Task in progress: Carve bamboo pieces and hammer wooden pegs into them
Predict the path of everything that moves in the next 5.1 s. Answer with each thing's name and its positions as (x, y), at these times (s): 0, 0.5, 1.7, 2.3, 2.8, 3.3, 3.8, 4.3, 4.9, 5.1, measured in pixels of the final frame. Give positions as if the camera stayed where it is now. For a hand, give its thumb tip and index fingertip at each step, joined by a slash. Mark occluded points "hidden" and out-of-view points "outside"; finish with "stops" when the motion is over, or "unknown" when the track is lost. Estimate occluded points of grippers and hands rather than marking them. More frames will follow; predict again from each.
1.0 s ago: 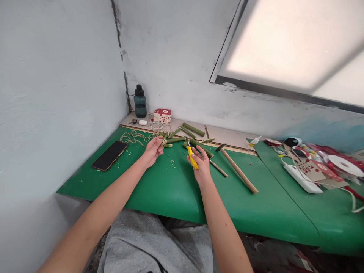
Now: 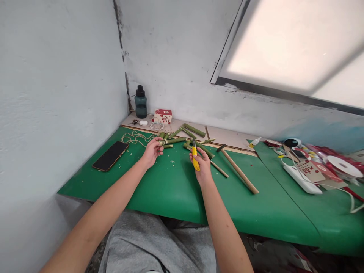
short green bamboo piece: (161, 143) (159, 144) (155, 144) (151, 128) (154, 122) (154, 133) (163, 143) (166, 152) (169, 155) (168, 157)
left hand: (161, 144)/(161, 140) (161, 140)/(160, 135) (156, 138)/(155, 139) (153, 127)/(152, 125) (154, 122)/(155, 119) (155, 134)/(158, 127) (169, 145)/(168, 137) (173, 158)/(169, 154) (169, 159)/(172, 154) (170, 161)/(172, 157)
right hand: (193, 155)/(197, 149) (193, 155)/(197, 149) (187, 158)/(190, 152) (166, 162)/(165, 153) (119, 218)/(114, 210) (137, 229)/(121, 224) (197, 155)/(195, 149) (186, 162)/(185, 154) (193, 162)/(190, 149) (193, 161)/(195, 148)

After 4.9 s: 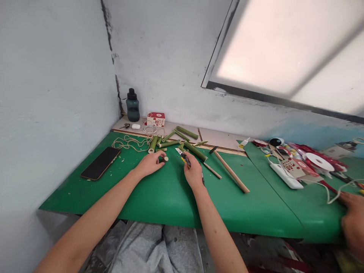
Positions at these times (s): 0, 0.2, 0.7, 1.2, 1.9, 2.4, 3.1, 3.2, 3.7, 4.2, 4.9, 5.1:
yellow utility knife: (185, 159) (185, 158) (187, 158) (191, 158) (189, 158) (189, 159) (189, 159) (189, 159) (187, 161) (178, 167) stops
short green bamboo piece: (163, 159) (162, 161) (161, 161) (162, 160) (160, 158) (159, 158) (160, 156) (160, 157) (160, 158) (162, 163) stops
right hand: (187, 165)/(183, 152) (187, 164)/(188, 151) (186, 163)/(185, 153) (188, 160)/(189, 155) (185, 161)/(186, 157) (184, 160)/(184, 158) (185, 160)/(184, 158) (184, 160)/(184, 158) (183, 161)/(182, 160) (174, 168)/(173, 167) (172, 168)/(170, 167) (171, 168)/(170, 166)

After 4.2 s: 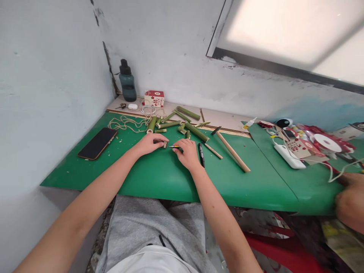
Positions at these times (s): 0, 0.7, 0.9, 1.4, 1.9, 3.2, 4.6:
yellow utility knife: (178, 148) (176, 149) (175, 148) (175, 148) (174, 148) (173, 148) (185, 147)
short green bamboo piece: (162, 143) (161, 146) (161, 145) (161, 145) (161, 146) (161, 146) (152, 132)
left hand: (165, 143)/(169, 142) (166, 147)/(166, 145) (165, 147)/(165, 145) (165, 146)/(165, 144) (165, 147)/(165, 145) (164, 148)/(165, 146) (160, 131)/(153, 133)
right hand: (174, 148)/(173, 147) (172, 149)/(170, 148) (171, 148)/(170, 147) (172, 148)/(170, 146) (172, 148)/(170, 147) (171, 148)/(170, 148) (168, 152)/(162, 147)

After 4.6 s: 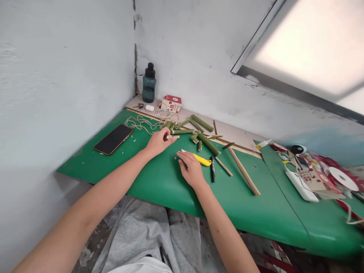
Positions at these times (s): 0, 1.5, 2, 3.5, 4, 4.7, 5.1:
short green bamboo piece: (168, 137) (166, 137) (175, 139) (186, 151) (186, 152) stops
left hand: (176, 138)/(168, 138) (173, 138)/(171, 138) (175, 136)/(175, 138) (185, 153)/(183, 148) (184, 156)/(181, 149) (184, 152)/(183, 150) (182, 150)/(181, 152)
right hand: (181, 159)/(175, 153) (197, 153)/(195, 143) (193, 153)/(192, 147) (187, 155)/(187, 150) (188, 155)/(188, 148) (188, 157)/(188, 153) (186, 158)/(187, 155)

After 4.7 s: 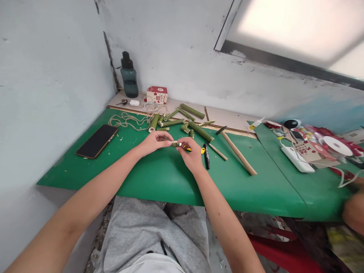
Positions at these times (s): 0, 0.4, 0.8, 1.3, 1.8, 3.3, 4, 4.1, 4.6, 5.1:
yellow utility knife: (189, 149) (189, 149) (189, 149) (189, 149) (189, 149) (176, 149) stops
short green bamboo piece: (176, 144) (174, 145) (171, 146) (172, 145) (173, 144) (164, 145) (164, 147) stops
right hand: (178, 147)/(178, 143) (176, 149)/(177, 146) (174, 150)/(175, 146) (174, 150)/(176, 145) (176, 146)/(176, 142) (179, 146)/(175, 148) (174, 150)/(172, 151) stops

